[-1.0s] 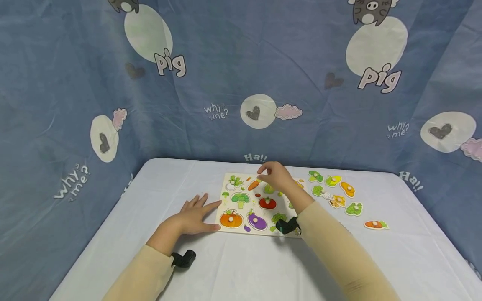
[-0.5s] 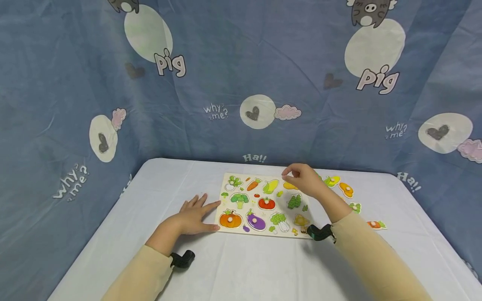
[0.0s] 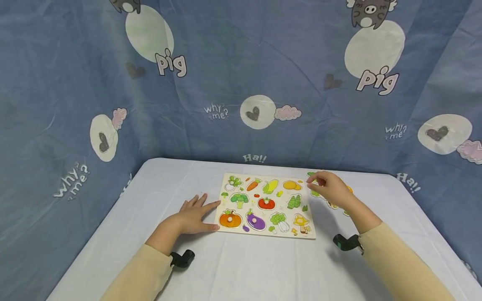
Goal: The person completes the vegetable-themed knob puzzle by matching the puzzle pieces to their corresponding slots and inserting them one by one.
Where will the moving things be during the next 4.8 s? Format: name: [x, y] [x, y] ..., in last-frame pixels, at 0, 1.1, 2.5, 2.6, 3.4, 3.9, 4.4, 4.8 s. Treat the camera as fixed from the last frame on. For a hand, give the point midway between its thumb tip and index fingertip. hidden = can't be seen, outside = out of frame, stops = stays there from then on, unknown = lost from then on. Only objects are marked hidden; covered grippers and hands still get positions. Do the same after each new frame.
green and white cabbage puzzle piece: [316, 193] [319, 192] [318, 192] [318, 192] [297, 208] [282, 219] stops
right hand: [300, 184] [313, 191] [312, 192] [310, 193] [291, 208] [277, 218] [274, 222] [273, 222]

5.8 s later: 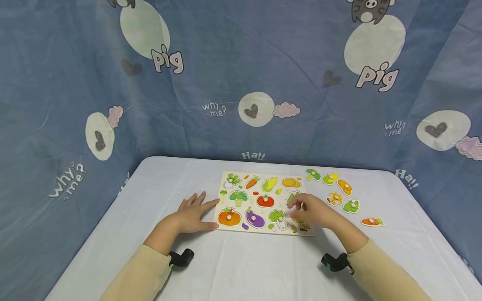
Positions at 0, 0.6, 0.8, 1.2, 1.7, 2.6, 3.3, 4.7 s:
orange-yellow mushroom puzzle piece: [334, 199] [334, 199] [334, 199] [335, 199] [335, 199] [334, 199] [324, 205] [301, 219]
right hand: [282, 212] [310, 206] [317, 205] [326, 199] [328, 197] [328, 198] [316, 204] [291, 220]

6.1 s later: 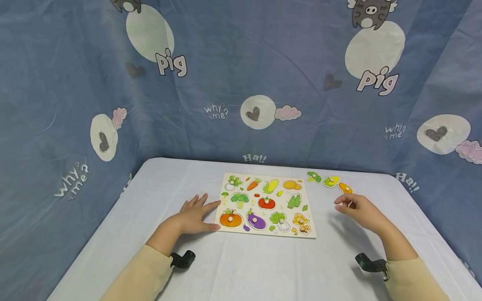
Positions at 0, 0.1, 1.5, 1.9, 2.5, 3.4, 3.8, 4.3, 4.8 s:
green pea pod puzzle piece: hidden hidden [351, 210] [351, 209] [340, 203] [304, 201] [295, 202] stops
right hand: [326, 206] [331, 206] [344, 209] [344, 209] [333, 203] [298, 198] [289, 200] stops

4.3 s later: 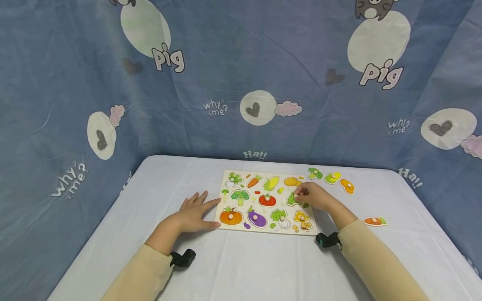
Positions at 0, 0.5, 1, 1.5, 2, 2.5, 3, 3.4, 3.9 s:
green broccoli puzzle piece: [316, 173] [316, 173] [316, 173] [316, 173] [315, 174] [315, 173] [314, 176] [311, 180] [309, 184]
right hand: [288, 197] [288, 197] [292, 190] [301, 180] [307, 174] [308, 173] [305, 177] [304, 180] [302, 183]

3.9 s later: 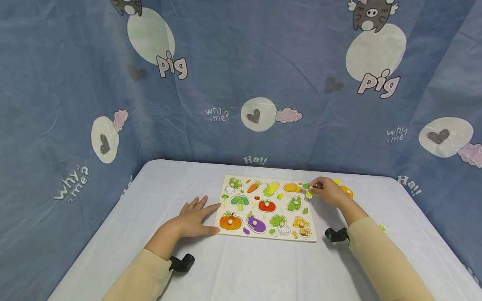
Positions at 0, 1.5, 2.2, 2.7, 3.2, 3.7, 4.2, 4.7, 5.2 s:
green broccoli puzzle piece: [309, 189] [250, 199] [239, 202] stops
right hand: [302, 188] [245, 198] [232, 201] [231, 201] [231, 200] [239, 195] [265, 189] [302, 191] [334, 195]

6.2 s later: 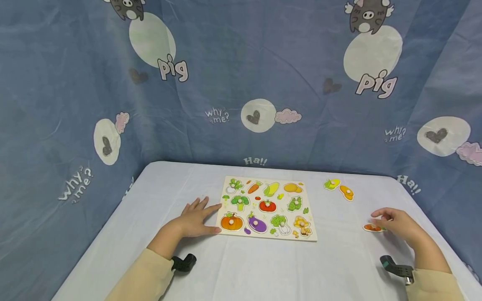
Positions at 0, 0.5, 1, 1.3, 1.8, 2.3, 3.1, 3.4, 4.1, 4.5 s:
orange carrot puzzle piece: [374, 227] [374, 228] [374, 227] [370, 223] [353, 207] [321, 194] [279, 187] [267, 186] [254, 188] [253, 188]
right hand: [363, 218] [363, 225] [362, 225] [358, 221] [340, 208] [310, 195] [270, 187] [258, 186] [246, 188] [245, 188]

